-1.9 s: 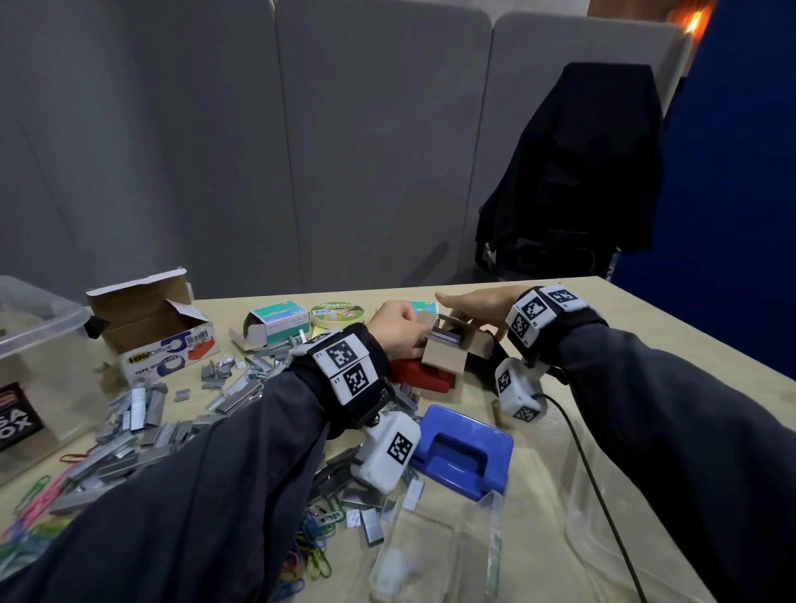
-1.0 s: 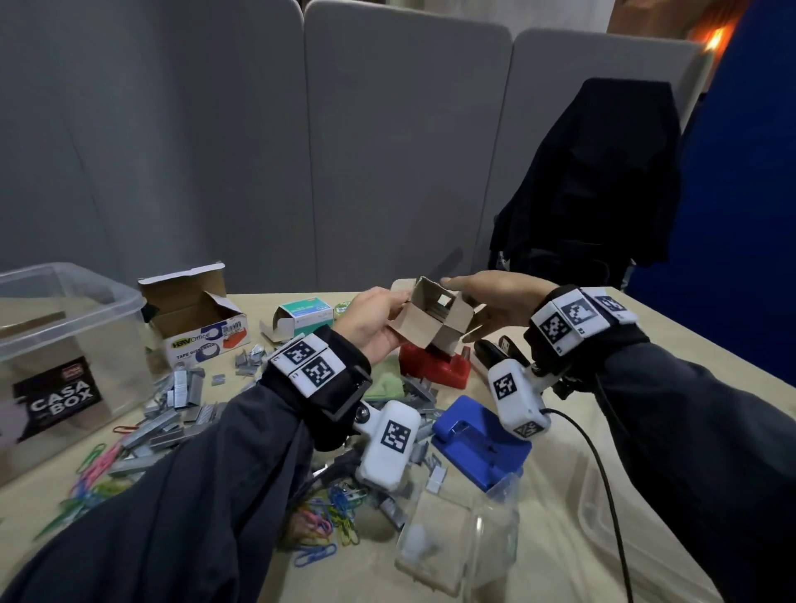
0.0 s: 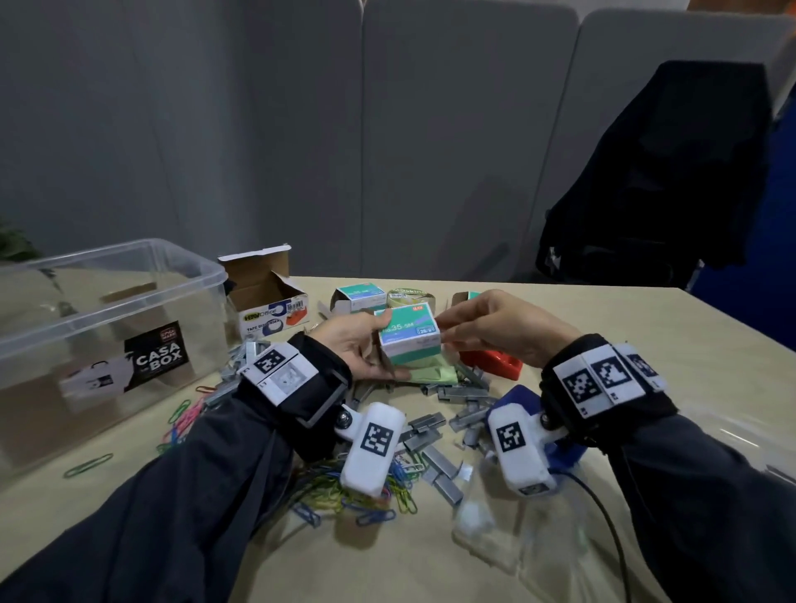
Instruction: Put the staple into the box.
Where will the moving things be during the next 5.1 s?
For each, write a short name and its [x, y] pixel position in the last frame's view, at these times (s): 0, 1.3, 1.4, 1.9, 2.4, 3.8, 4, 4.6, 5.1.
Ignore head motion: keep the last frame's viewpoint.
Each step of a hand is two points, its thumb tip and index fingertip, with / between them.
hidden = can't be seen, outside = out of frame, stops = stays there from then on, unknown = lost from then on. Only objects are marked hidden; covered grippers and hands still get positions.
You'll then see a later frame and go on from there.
green cardboard staple box: [409, 333] [379, 330] [377, 329] [399, 315] [384, 318] [369, 326] [362, 326] [385, 336] [384, 343]
left hand: [395, 315]/[402, 322] [370, 300]/[380, 319] [368, 298]/[377, 317] [376, 293]/[393, 296] [365, 290]/[382, 304] [372, 275]/[381, 312] [374, 275]/[379, 311] [402, 290]/[389, 323] [411, 301]/[395, 328]
right hand: [446, 339]/[433, 331] [409, 339]/[413, 332] [409, 343]/[414, 341] [408, 319]/[425, 337] [431, 287]/[420, 317] [403, 337]/[392, 315] [392, 354]/[375, 305] [383, 383]/[378, 349] [403, 381]/[384, 357]

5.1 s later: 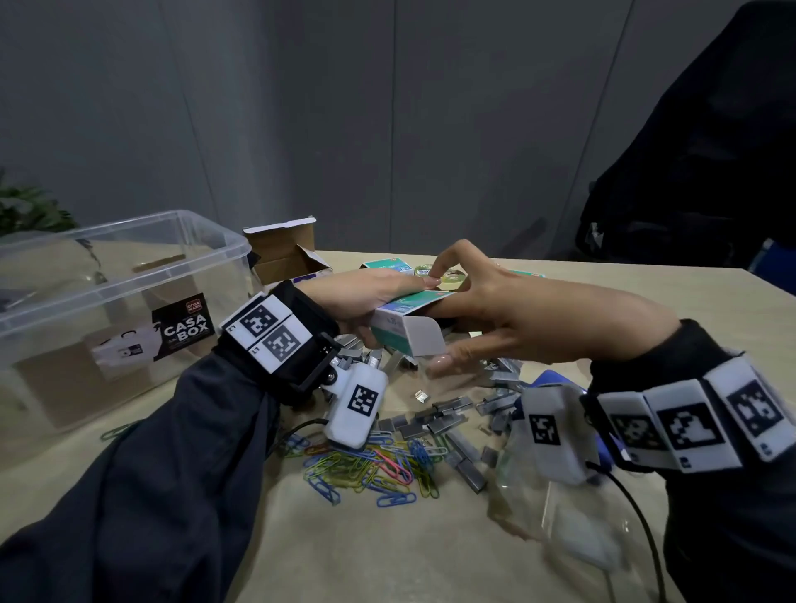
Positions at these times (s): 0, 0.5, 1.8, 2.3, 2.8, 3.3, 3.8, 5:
green cardboard staple box: [409, 321] [407, 326] [377, 297] [368, 315] [377, 295] [417, 256] [424, 260] [383, 284]
bunch of staple strips: hidden hidden [428, 286] [440, 373] [444, 391] stops
left hand: [439, 277]/[421, 305] [435, 278]/[420, 310] [382, 265]/[381, 295] [377, 270]/[376, 297] [372, 251]/[377, 264] [362, 221]/[400, 234] [386, 259]/[399, 235] [404, 310]/[410, 258]
right hand: [428, 363]/[409, 336] [419, 336]/[404, 335] [430, 289]/[430, 289] [455, 371]/[471, 374] [393, 305]/[398, 292] [450, 276]/[433, 246] [429, 299]/[441, 246] [404, 301]/[401, 252]

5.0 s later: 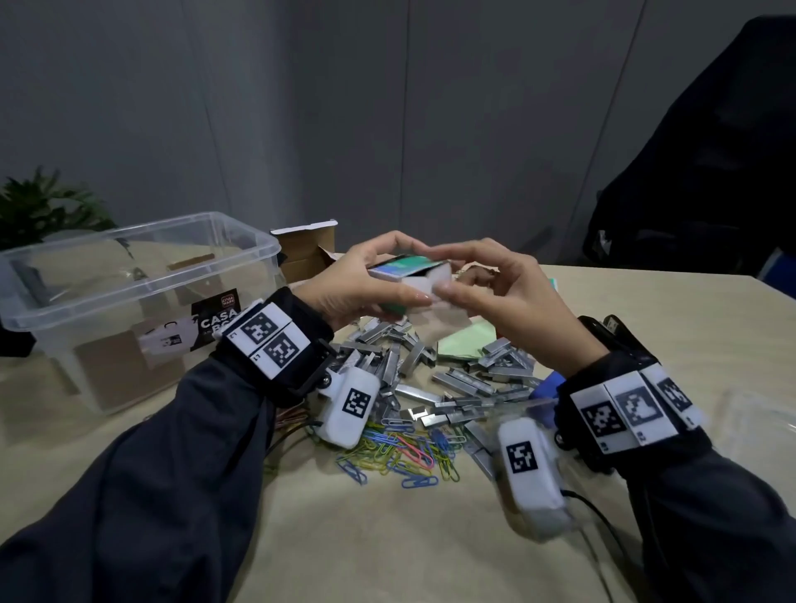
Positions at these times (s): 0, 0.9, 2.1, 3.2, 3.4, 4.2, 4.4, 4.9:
green cardboard staple box: [409, 281] [410, 259] [425, 243] [433, 290] [441, 277] [395, 430] [407, 468] [415, 498]
small white cardboard flap: hidden hidden hidden hidden hidden [420, 407] [427, 445] [434, 481]
left hand: [429, 305]/[433, 258] [427, 268]/[431, 231] [449, 266]/[423, 204] [404, 236]/[378, 193] [410, 224]/[432, 224] [398, 448]/[381, 390] [408, 501]/[398, 432] [430, 516]/[408, 448]
right hand: [430, 295]/[427, 251] [457, 263]/[448, 251] [457, 249]/[461, 210] [437, 331]/[439, 301] [437, 316]/[453, 288] [477, 374]/[473, 371] [474, 381]/[478, 374] [475, 381]/[484, 376]

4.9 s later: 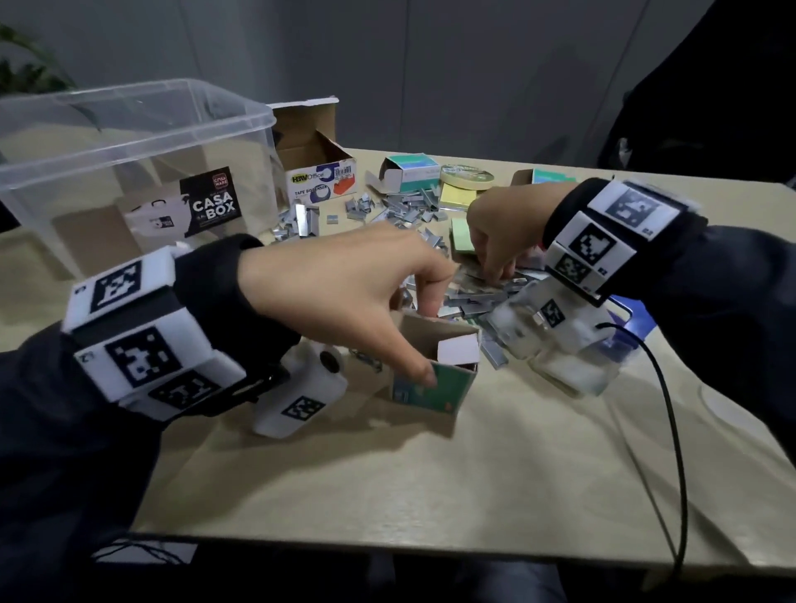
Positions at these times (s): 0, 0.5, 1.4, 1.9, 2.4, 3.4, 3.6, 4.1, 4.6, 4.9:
green cardboard staple box: [435, 368] [428, 340] [439, 370] [443, 369] [449, 366] [455, 368] [456, 376] [456, 383] [449, 366] [449, 367]
silver staple strip: hidden [467, 231] hidden hidden hidden hidden [447, 393] stops
silver staple strip: hidden hidden hidden hidden hidden hidden hidden hidden [477, 217] [456, 305]
small white cardboard flap: [458, 349] [451, 321] hidden hidden hidden [546, 409] stops
left hand: [451, 383]/[429, 321] [448, 363]/[413, 303] [412, 370]/[438, 363] [421, 371]/[445, 364] [429, 376]/[454, 365] [454, 402]/[434, 355] [453, 434]/[431, 353] [442, 433]/[433, 353] [440, 396]/[414, 340] [436, 387]/[416, 346]
right hand: [488, 275]/[497, 271] [486, 230]/[484, 223] [453, 342]/[446, 362] unknown

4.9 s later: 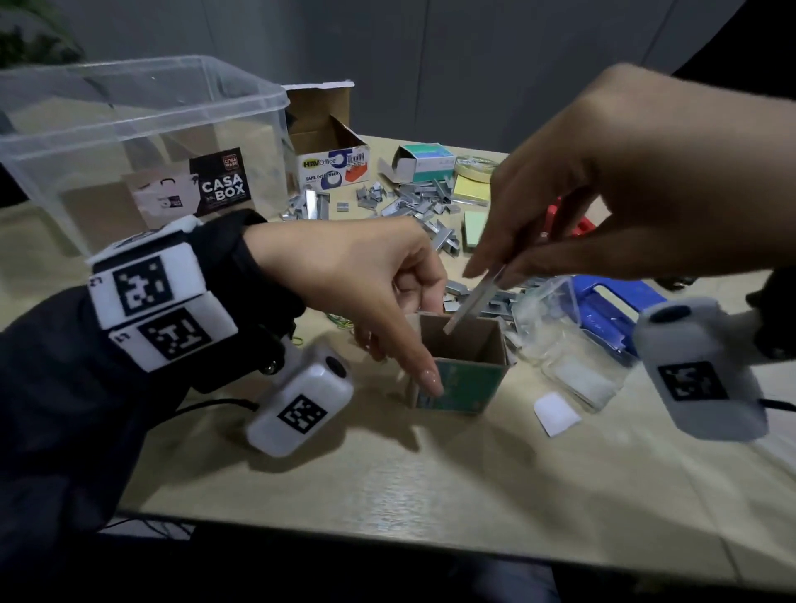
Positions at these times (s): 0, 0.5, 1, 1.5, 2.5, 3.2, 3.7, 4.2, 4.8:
green cardboard staple box: [459, 366] [459, 383] [467, 379] [478, 393] [481, 386] [471, 378] stops
silver staple strip: [471, 302] [469, 337] [466, 367] [464, 394] [464, 394] hidden hidden hidden hidden
silver staple strip: hidden hidden hidden hidden hidden [478, 222] [480, 332] [519, 223] [478, 261]
left hand: [444, 385]/[425, 342] [442, 390]/[440, 353] [445, 394]/[436, 357] [465, 471]/[452, 369] [472, 474]/[454, 369] [467, 420]/[430, 355] [457, 407]/[424, 350] [459, 413]/[436, 359] [463, 415]/[441, 361]
right hand: [506, 298]/[464, 290] [494, 338]/[503, 346] [508, 352]/[523, 349] [526, 315]/[518, 312] [438, 287]/[461, 264] [486, 226]/[481, 217] [480, 321]/[471, 329] [535, 208]/[518, 220] [492, 226]/[466, 239]

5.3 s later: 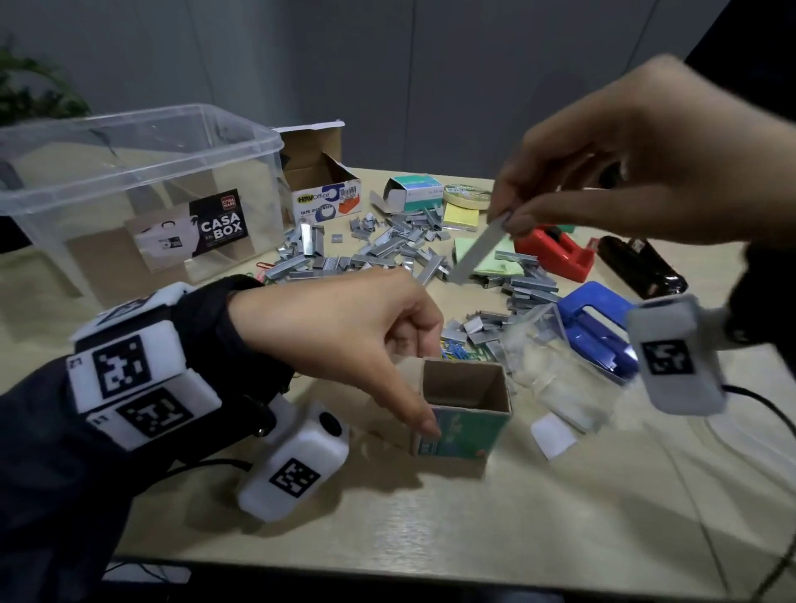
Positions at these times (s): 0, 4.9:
green cardboard staple box: [461, 408] [491, 462]
left hand: [457, 435]/[436, 385] [473, 511]/[429, 418]
right hand: [511, 224]/[493, 223] [579, 602]/[491, 488]

